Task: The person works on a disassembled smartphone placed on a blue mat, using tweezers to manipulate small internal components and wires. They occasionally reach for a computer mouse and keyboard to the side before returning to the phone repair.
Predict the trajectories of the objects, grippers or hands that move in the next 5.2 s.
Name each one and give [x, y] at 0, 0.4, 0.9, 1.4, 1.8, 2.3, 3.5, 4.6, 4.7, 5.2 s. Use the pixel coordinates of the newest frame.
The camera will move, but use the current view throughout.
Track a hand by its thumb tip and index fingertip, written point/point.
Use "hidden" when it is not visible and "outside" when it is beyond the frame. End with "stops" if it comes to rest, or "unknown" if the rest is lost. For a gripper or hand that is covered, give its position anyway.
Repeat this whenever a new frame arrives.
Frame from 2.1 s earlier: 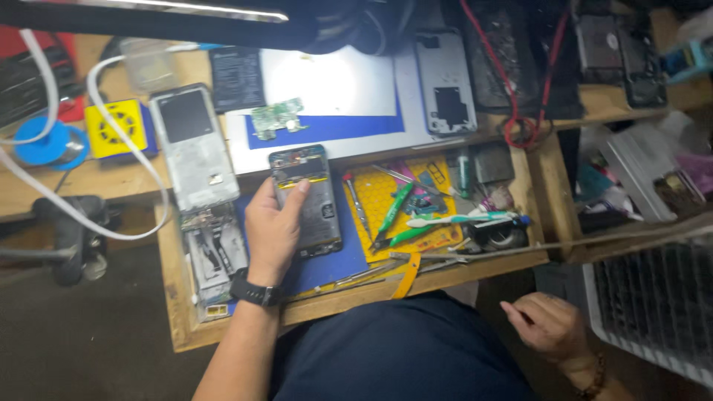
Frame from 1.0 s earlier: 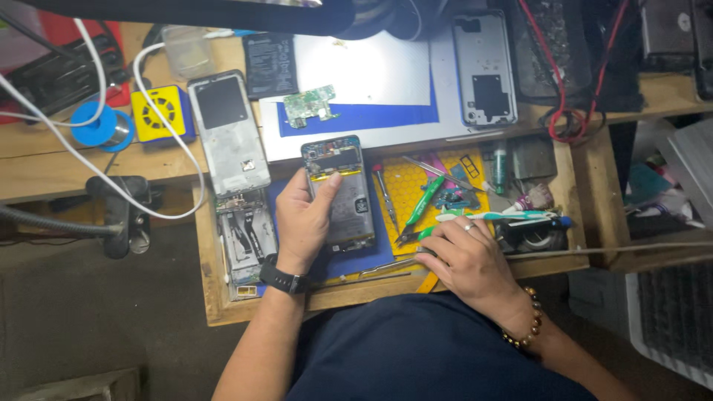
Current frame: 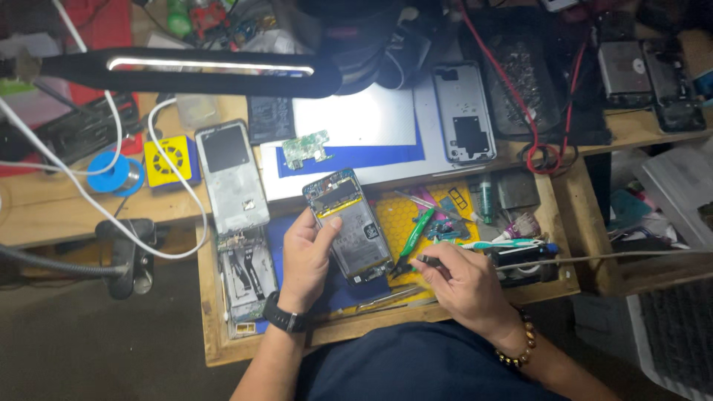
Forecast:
opened smartphone with exposed battery: [349, 225] [356, 225] [361, 212] [361, 223] [358, 233] [350, 253] [357, 260] [348, 263] [349, 263] [348, 257]
grey charging cable: [574, 260] [568, 256] [555, 254] [557, 259] [553, 259] [543, 261] [531, 257] [574, 261] [576, 261] [561, 270]
left hand: [338, 219]/[342, 198] [344, 227]/[347, 207] [378, 237]/[374, 212] [383, 246]/[376, 226] [380, 255]/[374, 236] [363, 268]/[366, 254] [381, 289]/[382, 268] [397, 309]/[398, 303] [405, 311]/[406, 304] [389, 297]/[392, 286]
right hand: [415, 264]/[421, 254] [402, 256]/[400, 238] [425, 243]/[426, 217] [423, 279]/[425, 263] [422, 279]/[425, 254] [391, 306]/[401, 234] [401, 295]/[393, 240] [450, 300]/[436, 264] [462, 289]/[441, 267] [426, 277]/[427, 260]

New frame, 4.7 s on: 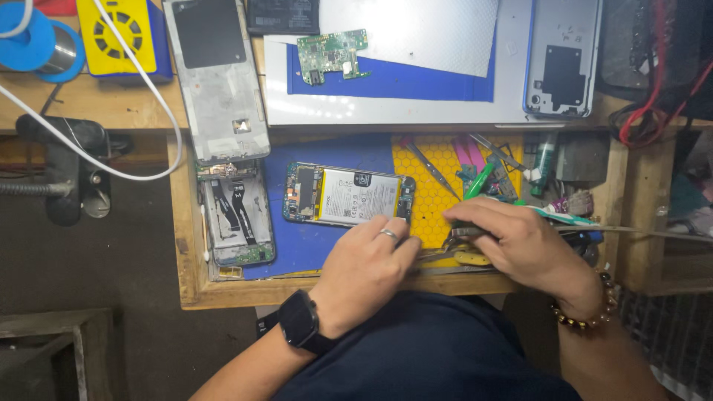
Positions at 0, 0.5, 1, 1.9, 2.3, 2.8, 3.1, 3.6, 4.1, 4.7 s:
grey charging cable: [590, 228] [573, 235] [549, 225] stops
curved metal tweezers: hidden hidden hidden hidden hidden [378, 237] [344, 241] [297, 231] [309, 222] [312, 215]
left hand: [405, 259]/[407, 252] [390, 242]/[395, 230] [388, 257]/[380, 250] [383, 249]/[379, 243] [360, 233]/[357, 230] [378, 248]/[376, 244] [341, 237]/[348, 231] [306, 232]/[307, 206] [310, 230]/[311, 207] [313, 220]/[305, 211]
right hand: [469, 243]/[453, 216] [433, 224]/[439, 207] [418, 220]/[423, 202] [422, 276]/[424, 263] [420, 252]/[424, 244] [392, 255]/[401, 240] [413, 261]/[422, 229] outside [674, 13]/outside [661, 16]/outside

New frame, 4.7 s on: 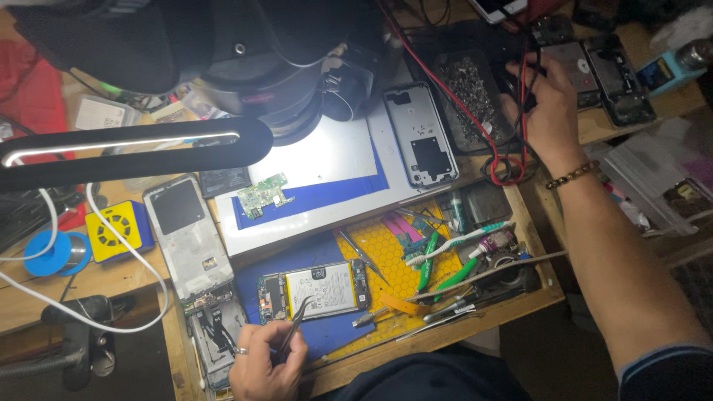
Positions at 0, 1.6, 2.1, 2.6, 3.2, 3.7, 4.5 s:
curved metal tweezers: [294, 325] [262, 304] [257, 312] [247, 321] [263, 318] [272, 310] [277, 310]
left hand: [297, 329]/[287, 324] [267, 314]/[257, 310] [261, 311]/[257, 297] [255, 316]/[246, 316] [270, 316]/[259, 321] [280, 315]/[268, 316] [277, 315]/[269, 311]

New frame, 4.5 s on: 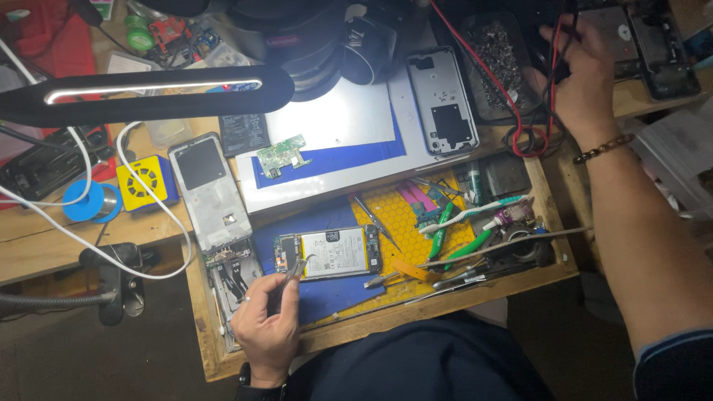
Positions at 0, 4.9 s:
left hand: [292, 279]/[284, 275] [279, 286]/[274, 280]
right hand: [525, 70]/[539, 27] outside

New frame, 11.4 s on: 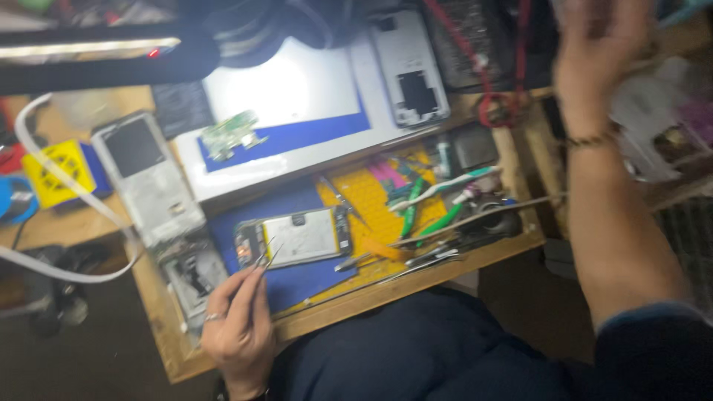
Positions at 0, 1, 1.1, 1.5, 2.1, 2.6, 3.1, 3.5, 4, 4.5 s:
grey charging cable: [479, 216] [492, 210] [498, 209] [498, 195] [473, 192] [464, 195] [463, 197] [465, 199] [526, 182] [497, 185]
curved metal tweezers: [263, 261] [267, 262] [268, 261] [267, 267] [224, 256] [239, 251] [242, 253] [246, 252] [253, 252] [251, 247]
left hand: [261, 279]/[257, 269] [267, 277]/[260, 271] [267, 278]/[260, 272] [269, 278]/[262, 272] [229, 277]/[221, 260] [244, 289]/[236, 262] [243, 290]/[237, 260] [241, 293]/[237, 261] [248, 286]/[248, 257] [248, 287]/[244, 256]

